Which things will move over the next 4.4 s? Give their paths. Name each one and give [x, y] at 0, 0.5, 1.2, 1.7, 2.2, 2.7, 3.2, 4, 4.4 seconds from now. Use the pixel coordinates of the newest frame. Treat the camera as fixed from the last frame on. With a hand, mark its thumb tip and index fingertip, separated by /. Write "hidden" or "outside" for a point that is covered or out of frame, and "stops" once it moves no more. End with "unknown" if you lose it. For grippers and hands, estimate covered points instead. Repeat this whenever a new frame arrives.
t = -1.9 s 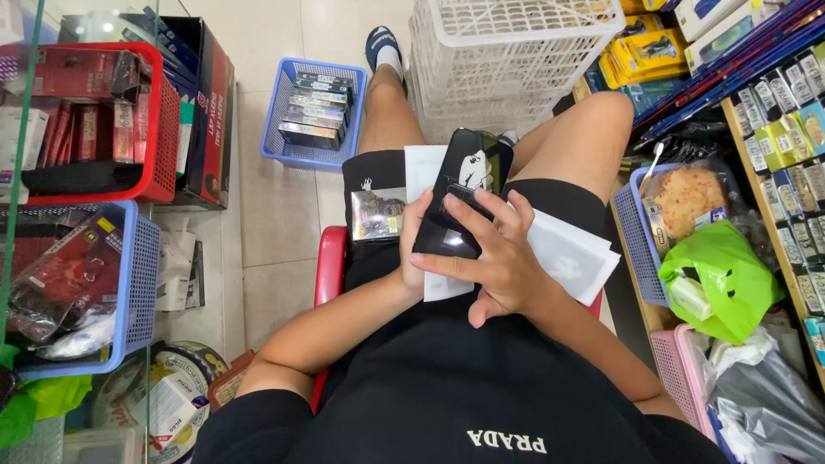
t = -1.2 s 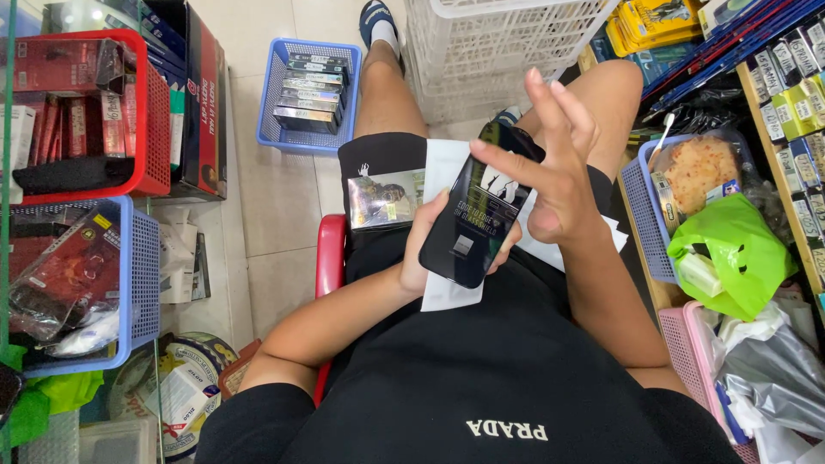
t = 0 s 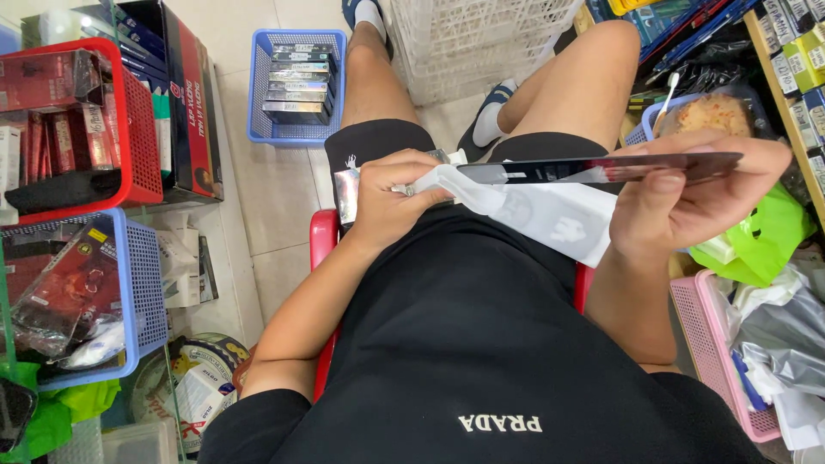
black glass screen protector: [596, 168] [577, 180] [519, 197] [568, 215] [564, 228] [585, 226] [605, 220] [579, 196] [553, 168]
white paper sleeve: [470, 193] [455, 177] [441, 177] [467, 180] [466, 189] [455, 213] [446, 207] [436, 203] [424, 199]
left hand: [451, 191]/[450, 175] [437, 180]/[448, 168] [429, 177]/[445, 165] [431, 196]/[430, 183] [461, 201]/[469, 192] [448, 205]/[448, 191] [452, 205]/[454, 190] [454, 203]/[459, 190] [452, 197]/[459, 184]
right hand: [662, 177]/[706, 149] [644, 120]/[640, 108] [479, 189]/[473, 179] [524, 171]/[535, 162] [605, 145]/[587, 147] [581, 221]/[616, 182] [659, 235]/[720, 211] [611, 184]/[686, 173] [558, 152]/[623, 116]

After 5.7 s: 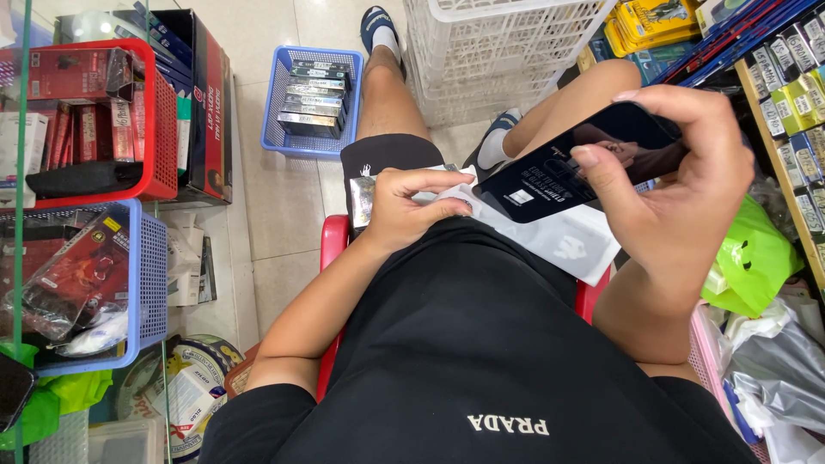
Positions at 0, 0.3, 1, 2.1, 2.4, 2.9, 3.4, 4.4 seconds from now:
black glass screen protector: [577, 162] [554, 168] [566, 131] [491, 131] [480, 139] [484, 134] [476, 130] [490, 149]
white paper sleeve: [449, 196] [443, 199] [387, 89] hidden hidden hidden [377, 93] [371, 173]
green holographic screen protector box: [367, 197] [367, 197] [390, 194] [326, 31] [324, 30] hidden hidden outside
left hand: [466, 206]/[467, 178] [470, 208]/[474, 192] [469, 185]/[464, 165] [340, 107]/[305, 87] [345, 134]/[317, 108] unknown
right hand: [579, 141]/[639, 110] [547, 149]/[602, 112] [568, 114]/[601, 88] [497, 117]/[500, 100] [493, 125]/[501, 111] [498, 115]/[506, 111] [493, 110]/[501, 109] [514, 146]/[527, 137]

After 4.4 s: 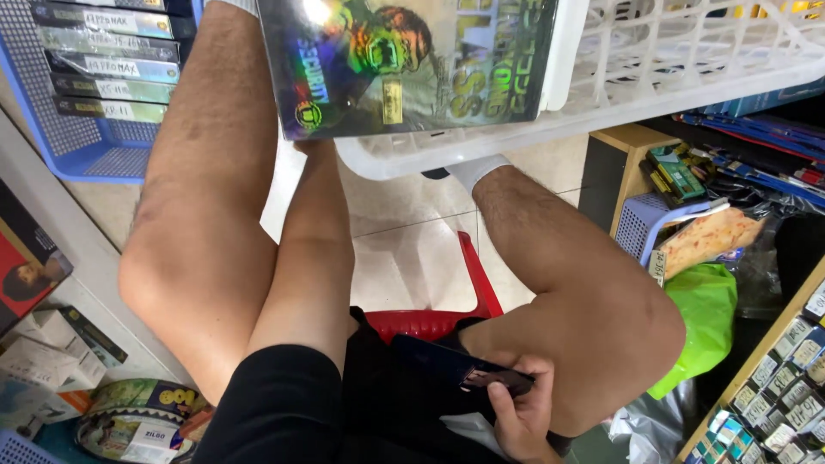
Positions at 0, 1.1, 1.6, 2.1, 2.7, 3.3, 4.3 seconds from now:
black glass screen protector: [462, 365] outside outside outside outside outside outside
white paper sleeve: [281, 193] outside outside outside outside outside outside
left hand: [345, 89]/[316, 88] outside/[455, 453] outside outside outside outside outside
right hand: [495, 384]/[517, 366] outside outside outside outside outside outside

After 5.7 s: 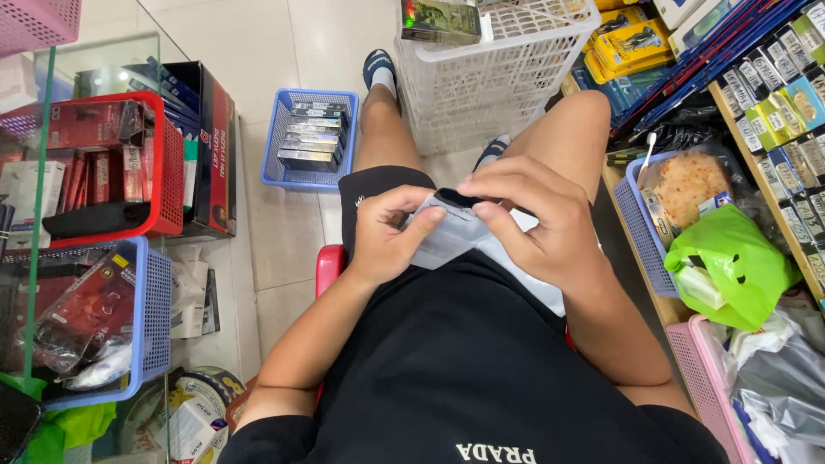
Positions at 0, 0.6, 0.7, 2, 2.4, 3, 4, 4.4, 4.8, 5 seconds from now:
white paper sleeve: [449, 232] [459, 234] [459, 236] [487, 142] [454, 83] [459, 98] [537, 149] [537, 142] [524, 145] [526, 143]
green holographic screen protector box: [442, 21] [442, 21] [442, 21] [442, 21] outside hidden [429, 136] [431, 150] [434, 147] [438, 150]
left hand: [441, 215]/[444, 204] [449, 217]/[450, 204] [449, 217]/[450, 204] [456, 112]/[462, 113] [440, 6]/outside unknown
right hand: [479, 203]/[471, 180] [466, 232]/[465, 205] [467, 235]/[465, 205] [504, 151]/[514, 136] [484, 90]/[488, 84] [492, 99]/[495, 90] [572, 155]/[591, 132] [573, 155]/[602, 137] [555, 155]/[578, 141] [556, 151]/[578, 135]

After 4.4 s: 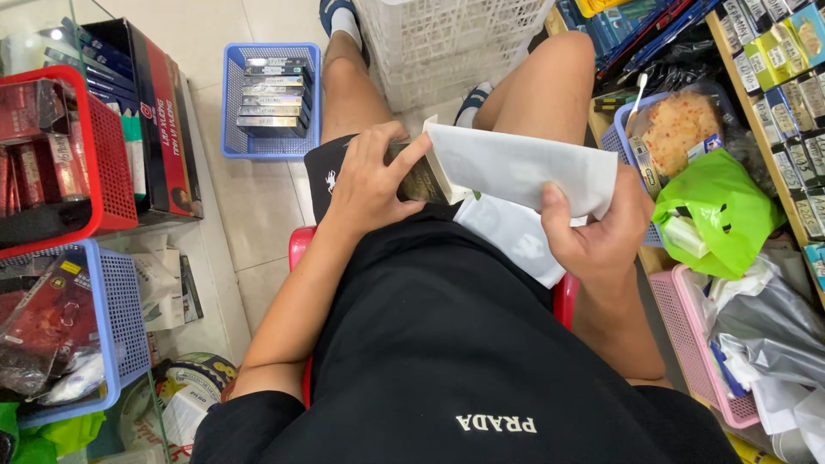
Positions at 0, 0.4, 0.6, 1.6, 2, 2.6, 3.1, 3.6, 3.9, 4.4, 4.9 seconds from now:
green holographic screen protector box: [412, 174] [416, 172] [420, 175] [443, 129] hidden hidden hidden hidden hidden hidden [434, 12]
white paper sleeve: hidden hidden hidden hidden hidden hidden [504, 225] [520, 255] [516, 253] [544, 236] [495, 287]
stack of white paper sleeves: [516, 238] [516, 238] [516, 238] [516, 238] [516, 238] [516, 238] [502, 249] [521, 267] [523, 270] [558, 320] [558, 320]
left hand: [419, 197]/[431, 132] [422, 198]/[437, 130] [421, 200]/[445, 134] [441, 171]/[453, 80] unknown
right hand: [555, 185]/[584, 169] [538, 183]/[561, 171] [538, 178]/[561, 164] [488, 178]/[504, 133] [462, 149]/[464, 121] [472, 156]/[469, 137] [541, 164]/[547, 157] [527, 271]/[549, 245] [550, 245]/[560, 238] [559, 220]/[583, 185] [506, 274]/[539, 214]

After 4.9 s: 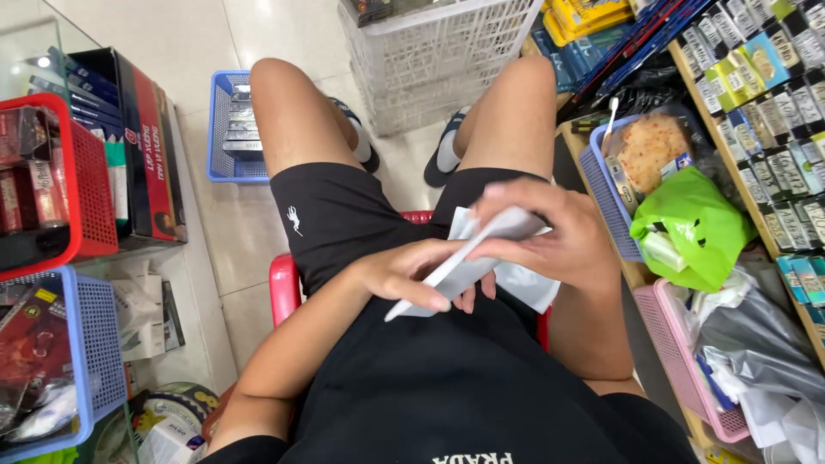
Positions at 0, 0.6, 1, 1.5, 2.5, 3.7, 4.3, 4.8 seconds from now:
white paper sleeve: [462, 264] [442, 261] [454, 263] [441, 255] [447, 246] [427, 235] [402, 231] [386, 216]
black glass screen protector: hidden hidden hidden [492, 227] [491, 208] [593, 168] [447, 225] [423, 220]
left hand: [437, 304]/[490, 277] [445, 297]/[478, 245] [444, 295]/[475, 240] [432, 292]/[471, 246] [445, 285]/[471, 249] [427, 244]/[471, 231] [404, 253]/[467, 238] [389, 234]/[440, 230]
right hand: [472, 252]/[495, 189] [470, 253]/[475, 223] [483, 258]/[479, 240] [503, 219]/[510, 210] [476, 247]/[482, 225] [641, 166]/[660, 156] [475, 226]/[500, 152] [432, 350]/[402, 302]

